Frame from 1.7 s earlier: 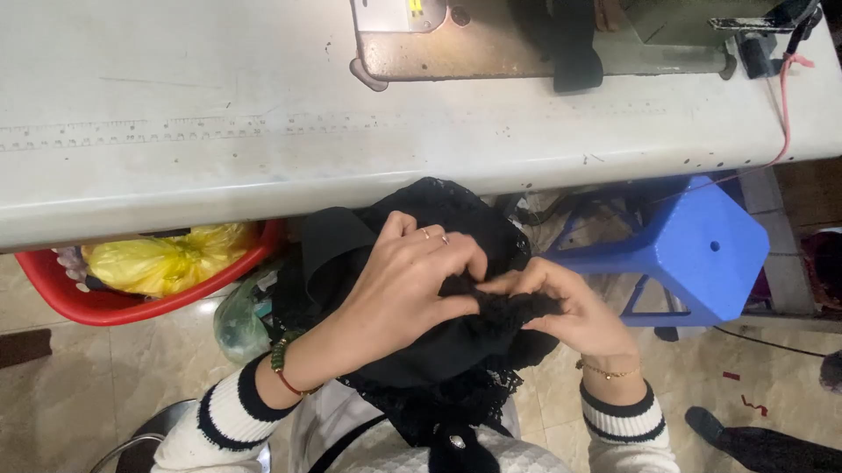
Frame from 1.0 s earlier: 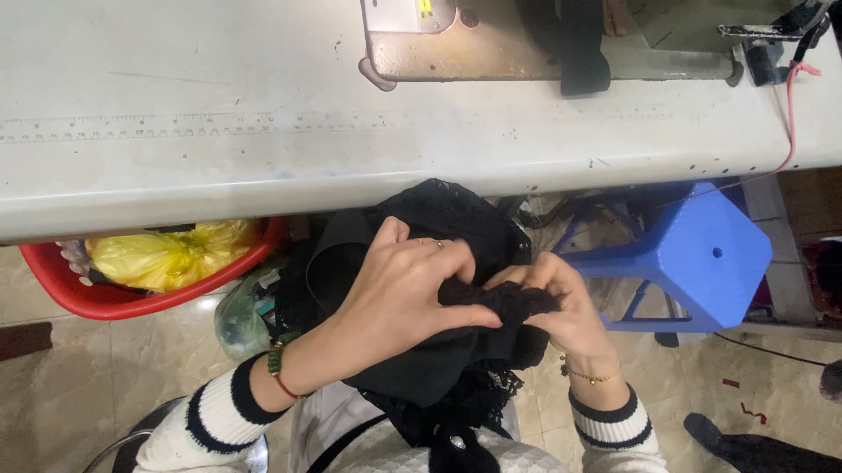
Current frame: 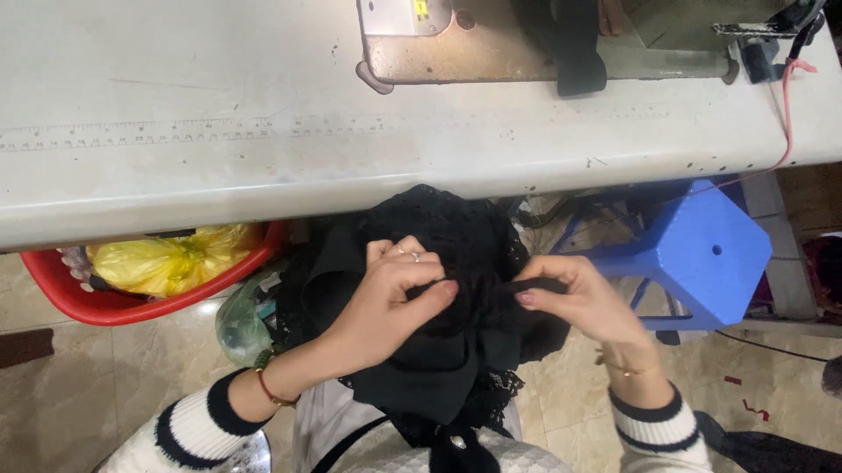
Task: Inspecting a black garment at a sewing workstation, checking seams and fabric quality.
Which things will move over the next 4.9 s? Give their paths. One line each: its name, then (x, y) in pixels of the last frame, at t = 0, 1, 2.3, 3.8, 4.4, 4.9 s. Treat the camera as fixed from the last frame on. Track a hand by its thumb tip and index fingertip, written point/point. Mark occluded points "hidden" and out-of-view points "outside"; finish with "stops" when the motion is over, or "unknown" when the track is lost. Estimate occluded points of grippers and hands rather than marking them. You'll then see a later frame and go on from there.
black lace-trimmed garment: (434, 309) (431, 311) (491, 327) (442, 306) (433, 313) (458, 313)
left hand: (453, 287)/(424, 316) (449, 276)/(419, 306) (498, 331)/(511, 282) (396, 268)/(399, 244) (484, 274)/(466, 248) (490, 307)/(479, 291)
right hand: (515, 299)/(516, 297) (507, 290)/(494, 287) (680, 345)/(695, 378) (542, 296)/(530, 291) (532, 280)/(524, 273) (578, 291)/(560, 272)

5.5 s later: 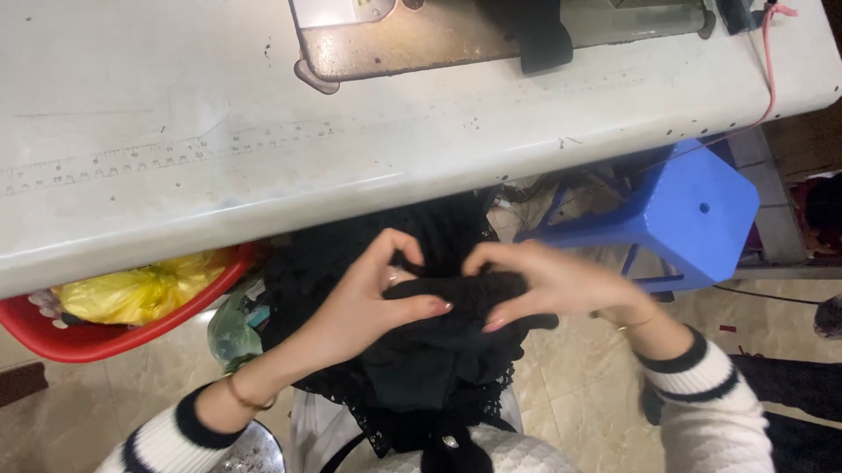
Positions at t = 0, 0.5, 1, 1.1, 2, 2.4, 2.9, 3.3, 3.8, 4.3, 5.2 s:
black lace-trimmed garment: (421, 322) (436, 310) (434, 319) (440, 321) (439, 315) (441, 312) (423, 322) (409, 324) (430, 313) (434, 305) (403, 307)
left hand: (439, 303)/(420, 262) (407, 321)/(374, 286) (425, 281)/(405, 226) (474, 317)/(452, 234) (409, 285)/(370, 261) (406, 285)/(385, 252) (484, 276)/(460, 266) (389, 216)/(392, 237) (361, 247)/(345, 267) (310, 261)/(286, 290) (418, 369)/(415, 352)
right hand: (486, 331)/(467, 285) (597, 282)/(591, 278) (546, 273)/(543, 270) (533, 273)/(532, 274) (599, 303)/(589, 276) (601, 277)/(601, 267) (541, 242)/(512, 225) (507, 259)/(485, 248) (638, 249)/(571, 267) (648, 242)/(614, 281) (545, 273)/(519, 274)

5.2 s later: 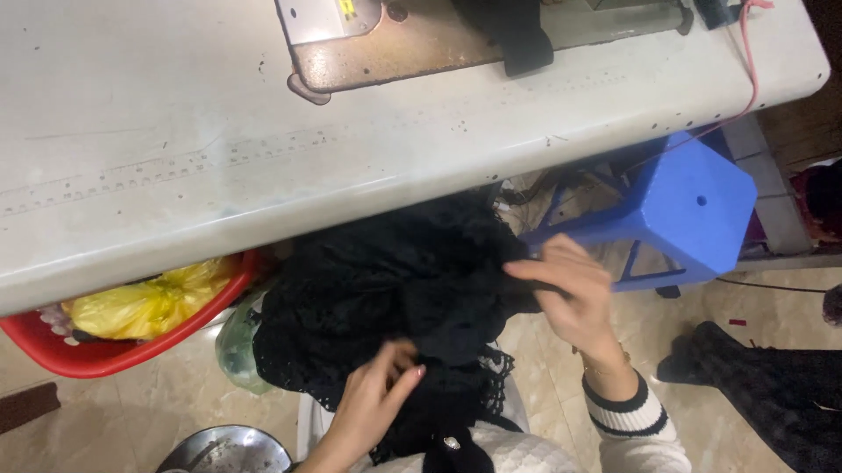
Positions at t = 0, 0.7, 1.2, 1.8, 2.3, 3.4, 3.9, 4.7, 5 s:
black lace-trimmed garment: (401, 309) (465, 345) (391, 323) (420, 331) (523, 341) (422, 312) (514, 291) (418, 330) (408, 327)
left hand: (419, 369)/(416, 354) (373, 382)/(378, 377) (469, 345)/(468, 321) (429, 375)/(356, 305) (429, 294)/(418, 302) (471, 354)/(456, 367) (778, 379)/outside (358, 305)/(348, 302) (327, 289)/(323, 247)
right hand: (537, 269)/(511, 270) (731, 342)/(751, 335) (467, 349)/(450, 302) (634, 439)/(608, 424) outside (633, 296)/(659, 308) unknown

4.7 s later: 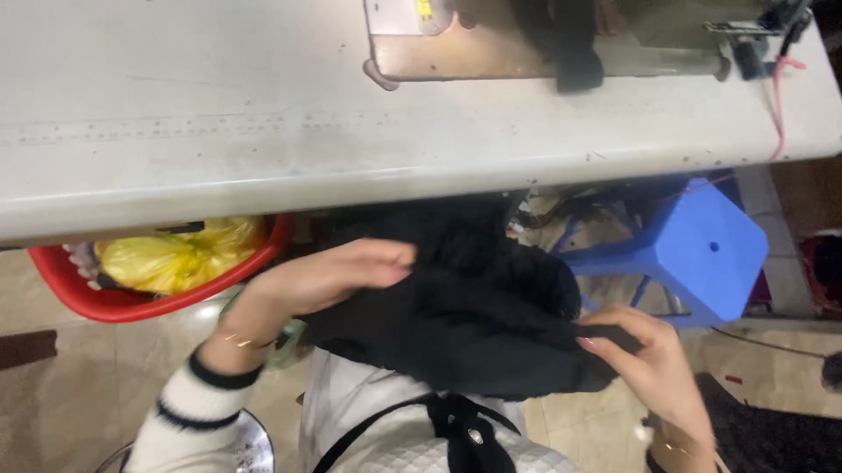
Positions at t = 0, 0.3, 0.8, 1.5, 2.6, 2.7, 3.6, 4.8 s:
left hand: (410, 272)/(399, 270) (384, 253)/(385, 213) (473, 275)/(477, 265) (473, 267)/(476, 258) (472, 275)/(473, 262) (477, 284)/(475, 260) (461, 278)/(464, 269) (474, 296)/(458, 250)
right hand: (587, 341)/(583, 330) (502, 273)/(502, 263) (499, 278)/(492, 270) (493, 275)/(490, 268) (489, 280)/(494, 274) (491, 288)/(496, 280) (506, 282)/(515, 277) (490, 297)/(504, 290)

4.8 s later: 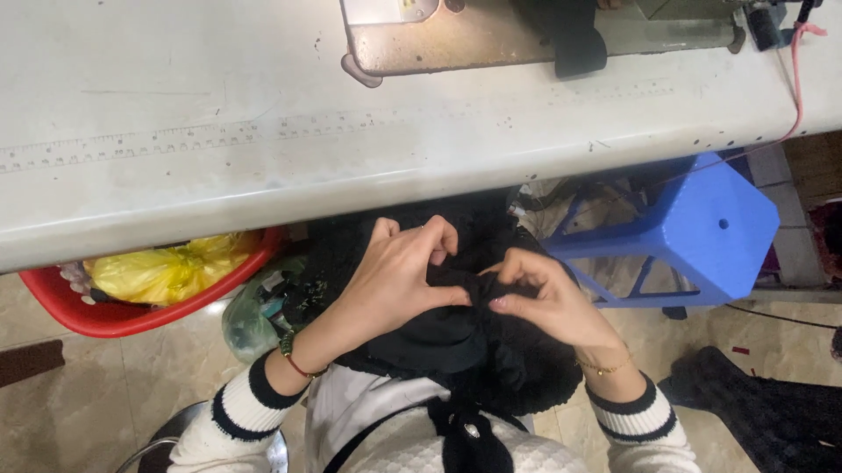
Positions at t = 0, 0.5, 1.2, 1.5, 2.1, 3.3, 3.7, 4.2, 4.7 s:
black lace-trimmed garment: (447, 309) (446, 309) (451, 299) (462, 297) (441, 296) (460, 298) (462, 302) (448, 299) (446, 302)
left hand: (470, 306)/(451, 258) (471, 284)/(462, 287) (434, 257)/(411, 288) (427, 254)/(411, 281) (458, 286)/(457, 278) (454, 286)/(459, 264) (432, 263)/(429, 209) (439, 266)/(442, 228) (443, 292)/(451, 227)
right hand: (488, 303)/(502, 295) (486, 298)/(505, 284) (513, 286)/(518, 280) (553, 288)/(549, 280) (499, 305)/(483, 298) (537, 292)/(542, 292) (542, 306)/(555, 300) (507, 272)/(518, 270) (504, 269)/(516, 263)

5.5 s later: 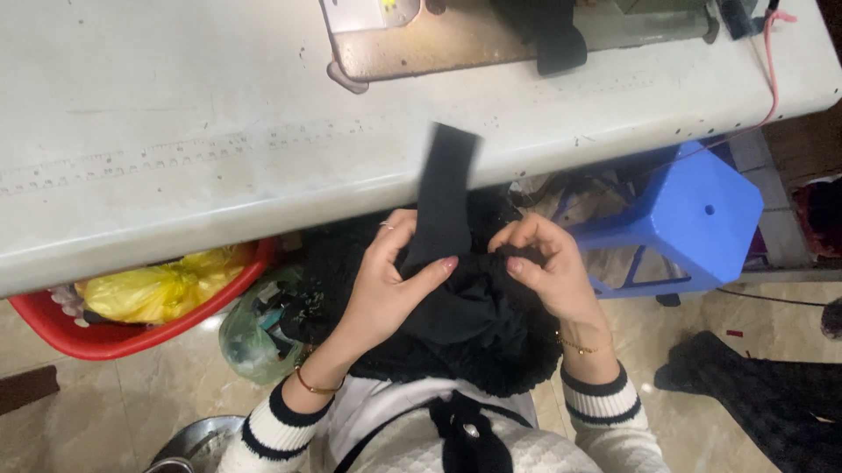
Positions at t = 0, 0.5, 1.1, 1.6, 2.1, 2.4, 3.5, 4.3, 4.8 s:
black lace-trimmed garment: (441, 296) (436, 297) (442, 296) (442, 295) (426, 296) (425, 311) (422, 298) (445, 298) (431, 295)
left hand: (452, 258)/(444, 237) (438, 271)/(440, 236) (380, 296)/(399, 271) (407, 266)/(395, 250) (173, 303)/(103, 298) (437, 302)/(439, 271) (422, 271)/(416, 301) (436, 269)/(437, 218) (422, 253)/(404, 289)
right hand: (499, 264)/(513, 258) (508, 267)/(523, 262) (507, 320)/(519, 296) (469, 254)/(469, 246) (500, 276)/(502, 259) (477, 295)/(476, 278) (470, 284)/(462, 274) (474, 273)/(476, 267) (486, 304)/(485, 276)

